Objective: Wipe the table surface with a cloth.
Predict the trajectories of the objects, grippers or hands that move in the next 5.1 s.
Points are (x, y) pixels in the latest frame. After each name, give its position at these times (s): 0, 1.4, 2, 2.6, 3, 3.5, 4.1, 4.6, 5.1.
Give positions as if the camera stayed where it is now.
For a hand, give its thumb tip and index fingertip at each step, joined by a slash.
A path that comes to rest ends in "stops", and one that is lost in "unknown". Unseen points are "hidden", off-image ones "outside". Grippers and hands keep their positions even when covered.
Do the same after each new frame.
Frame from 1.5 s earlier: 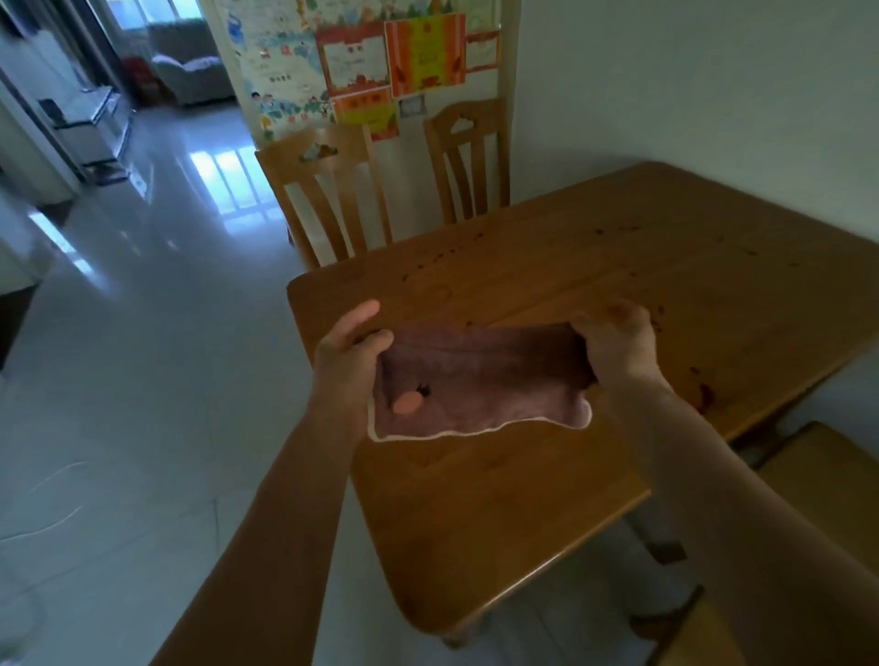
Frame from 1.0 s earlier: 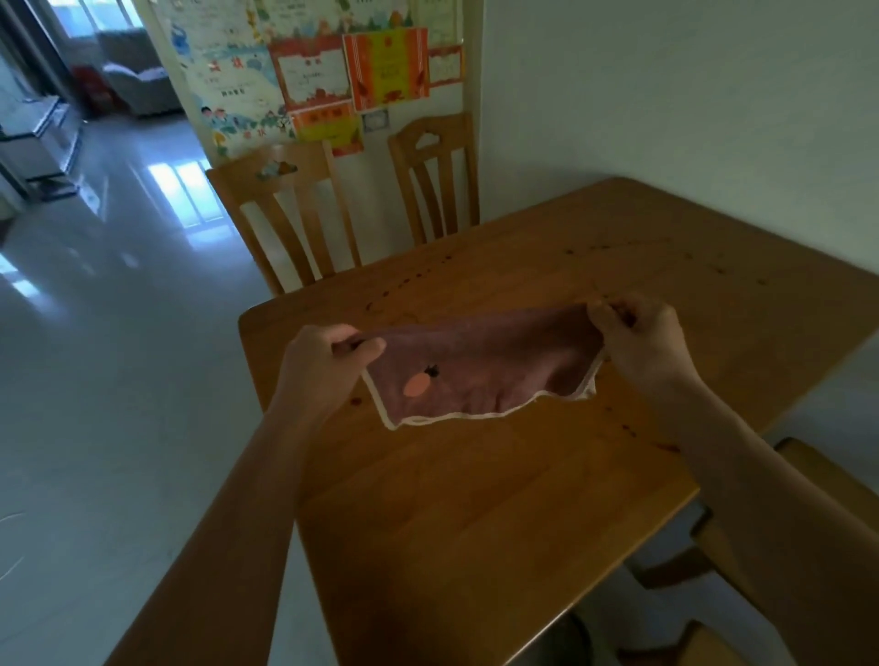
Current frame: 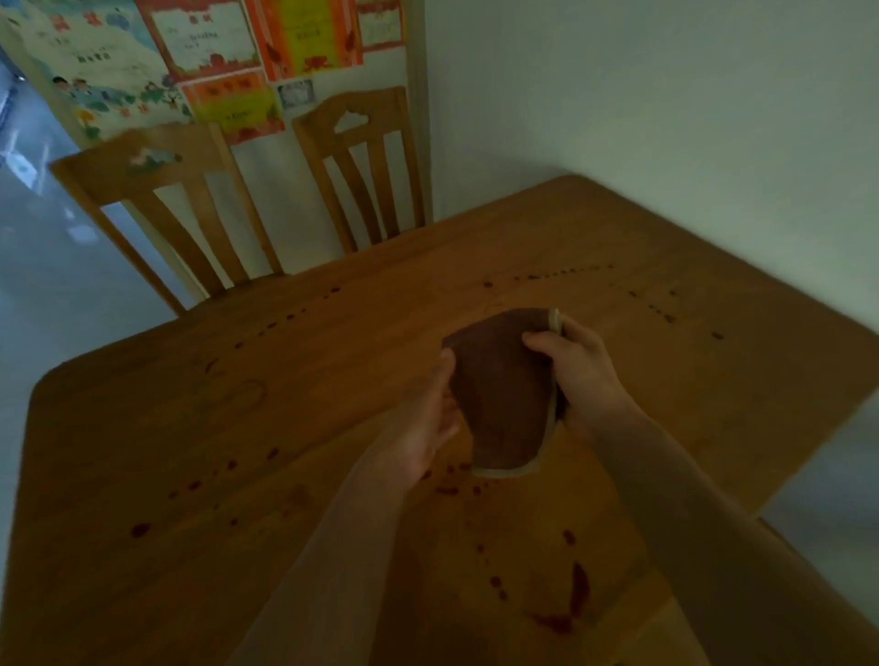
mauve cloth with white trim: (504, 389) (731, 340) (725, 356) (642, 358) (727, 374) (699, 332) (687, 319) (574, 277) (629, 284)
left hand: (458, 348)/(470, 371) (602, 338)/(578, 315) (598, 335)/(580, 313) (588, 335)/(576, 320) (590, 334)/(576, 318) (590, 333)/(577, 316) (576, 320)/(567, 310) (573, 321)/(565, 313) (569, 314)/(568, 320)
right hand: (524, 332)/(512, 319) (733, 325)/(757, 321) (718, 340)/(729, 325) (638, 344)/(630, 327) (746, 354)/(736, 345) (696, 325)/(709, 314) (685, 315)/(691, 303) (573, 272)/(572, 264) (626, 279)/(630, 266)

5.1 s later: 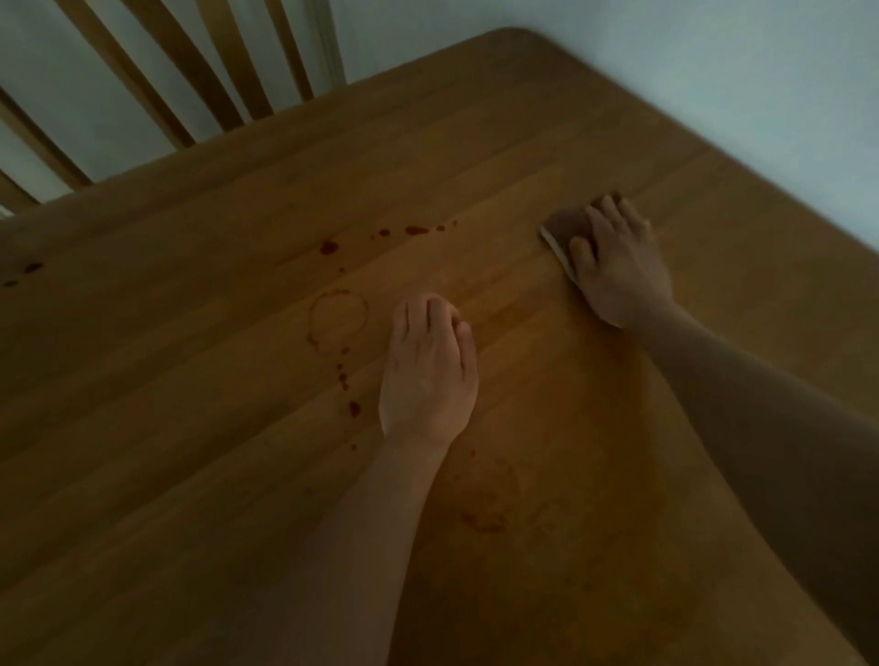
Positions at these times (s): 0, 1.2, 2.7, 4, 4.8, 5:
mauve cloth with white trim: (582, 242) (397, 233) (343, 411) (400, 329) (435, 247) (306, 267)
left hand: (459, 320)/(458, 329) (246, 362)/(238, 347) (244, 369)/(240, 353) (241, 363)/(234, 345) (254, 362)/(238, 344) (254, 365)/(238, 345)
right hand: (577, 234)/(588, 206) (392, 229)/(396, 202) (330, 368)/(306, 368) (368, 303)/(381, 249) (406, 222)/(441, 188) (264, 254)/(293, 204)

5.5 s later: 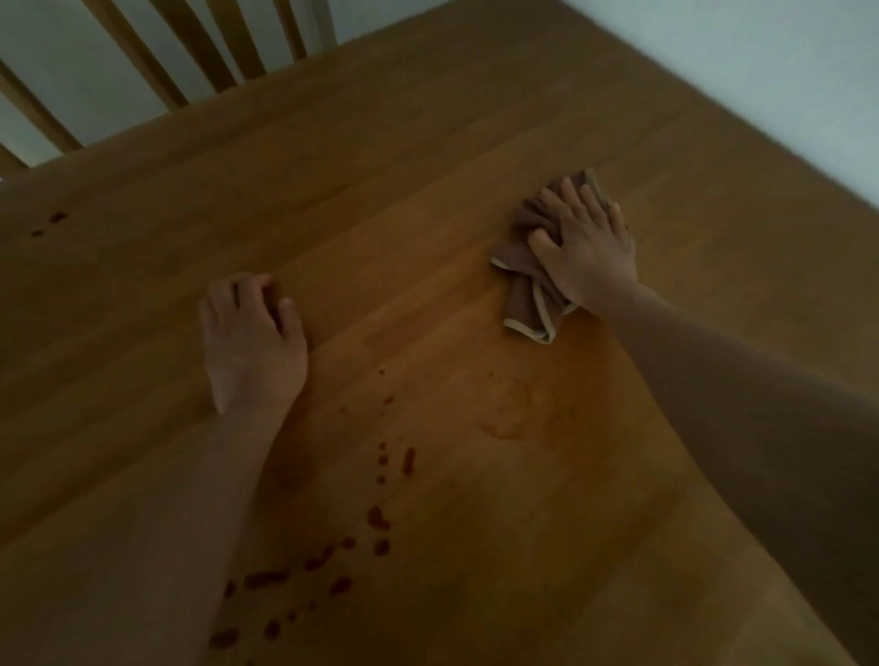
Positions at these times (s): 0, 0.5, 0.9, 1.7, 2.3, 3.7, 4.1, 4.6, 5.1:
mauve cloth with white trim: (552, 255) (717, 424) (460, 380) (414, 378) (597, 537) (518, 446) (559, 587) (501, 472) (322, 424)
left hand: (282, 299)/(262, 285) (282, 329)/(273, 300) (283, 326)/(274, 297) (283, 333)/(276, 309) (262, 401)/(283, 362) (283, 411)/(282, 356) (236, 448)/(271, 402) (244, 459)/(278, 403) (200, 436)/(236, 381)
right hand: (533, 229)/(543, 189) (698, 383)/(721, 337) (420, 348)/(464, 285) (382, 366)/(378, 303) (543, 482)/(624, 434) (484, 425)/(503, 355) (529, 561)/(559, 469) (469, 437)/(502, 375) (256, 403)/(294, 337)

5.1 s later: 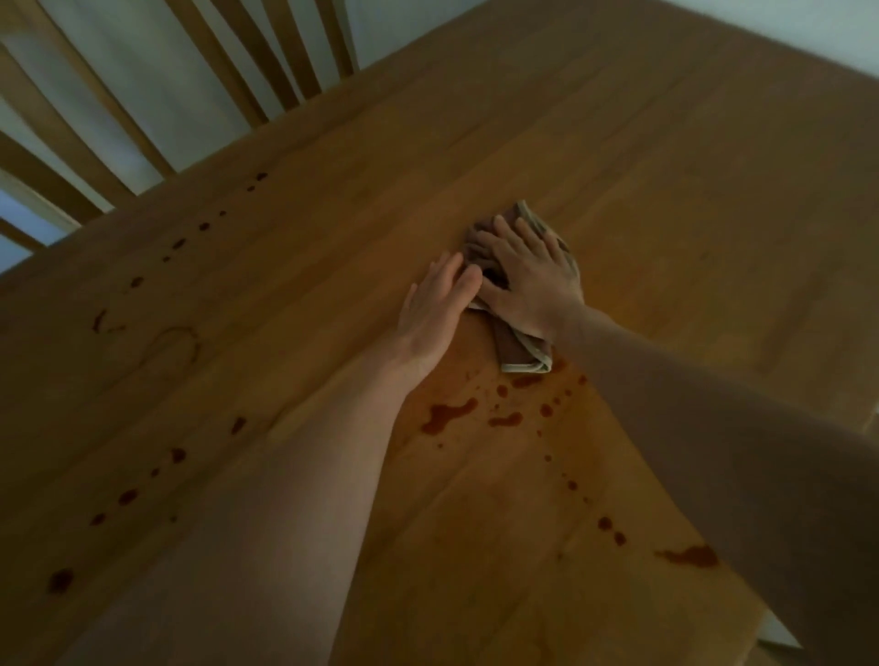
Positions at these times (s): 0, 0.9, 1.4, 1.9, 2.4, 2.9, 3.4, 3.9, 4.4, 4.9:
mauve cloth with white trim: (519, 286) (412, 501) (607, 343) (485, 404) (456, 471) (671, 653) (586, 411) (597, 443) (563, 357) (539, 502)
left hand: (479, 263)/(464, 248) (374, 382)/(397, 355) (453, 333)/(450, 294) (458, 323)/(457, 297) (447, 354)/(455, 308) (446, 368)/(454, 311) (446, 366)/(452, 311) (446, 364)/(454, 311) (441, 353)/(454, 305) (442, 355)/(447, 300)
right hand: (472, 271)/(482, 226) (346, 471)/(355, 428) (599, 303)/(607, 283) (435, 415)/(482, 349) (436, 478)/(466, 437) (669, 629)/(743, 648) (574, 392)/(610, 369) (705, 437)/(685, 416) (538, 343)/(590, 329) (509, 515)/(571, 486)

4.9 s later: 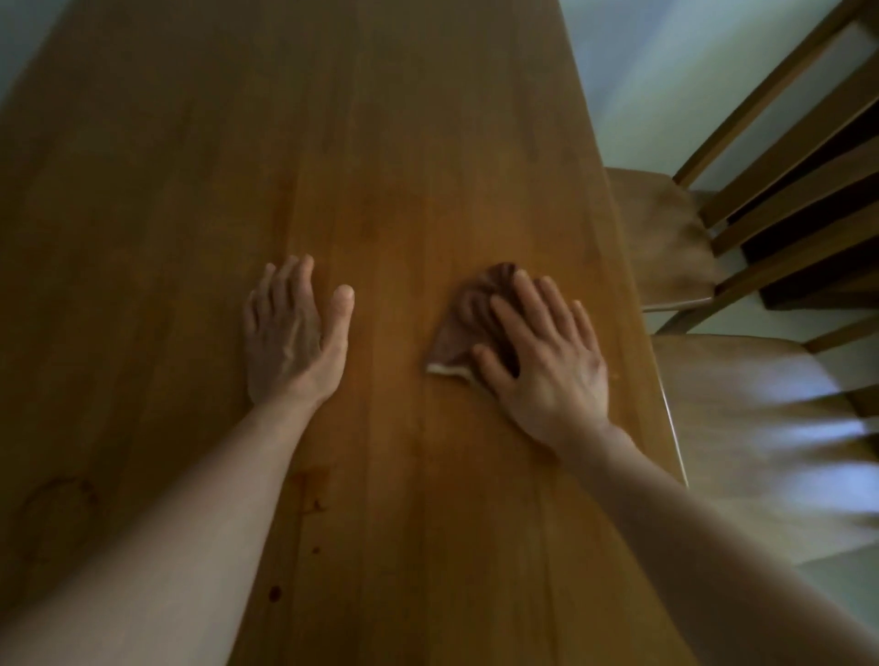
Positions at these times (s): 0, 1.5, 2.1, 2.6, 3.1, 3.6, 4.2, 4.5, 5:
mauve cloth with white trim: (488, 327) (143, 301) (88, 244) outside (196, 315) outside outside (12, 439) outside
left hand: (340, 283)/(303, 252) outside outside outside outside outside outside outside outside
right hand: (479, 348)/(496, 303) (97, 310)/(147, 264) (47, 231)/(74, 209) outside (162, 318)/(191, 279) outside outside outside outside

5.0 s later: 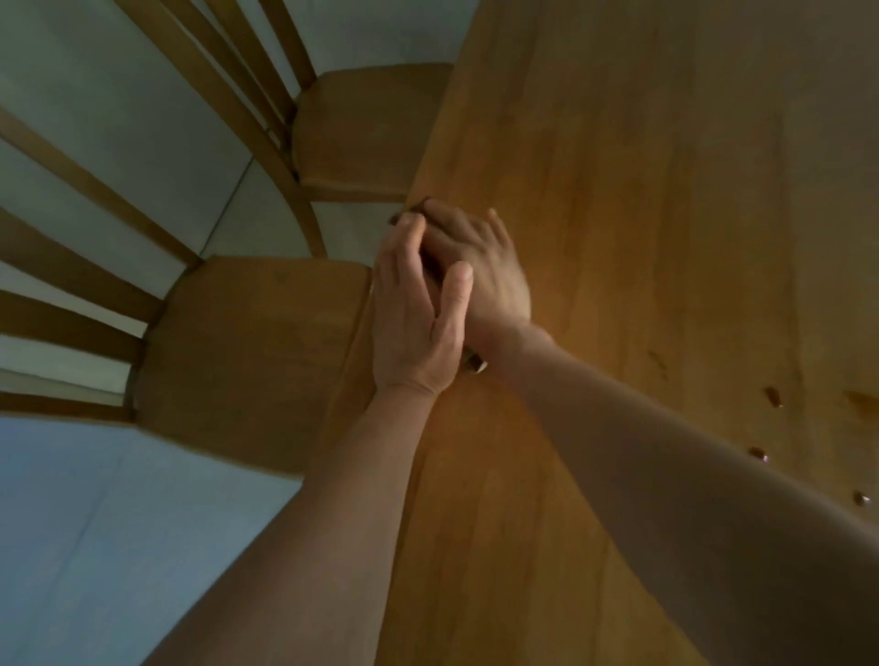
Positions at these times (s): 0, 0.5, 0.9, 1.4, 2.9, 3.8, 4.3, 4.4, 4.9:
mauve cloth with white trim: (437, 275) (684, 298) (502, 370) (738, 380) (843, 416) (810, 352) outside outside (853, 558)
left hand: (456, 254)/(416, 216) (468, 259)/(439, 222) (470, 262)/(445, 223) (563, 318)/(519, 270) (803, 363)/(716, 312) (820, 367)/(729, 310) (768, 456)/(701, 377) (751, 490)/(680, 401) (757, 555)/(670, 432)
right hand: (416, 258)/(409, 218) (683, 279)/(689, 240) (486, 359)/(488, 306) (737, 366)/(745, 315) (827, 464)/(831, 396) (798, 371)/(794, 314) outside outside (831, 564)/(852, 497)

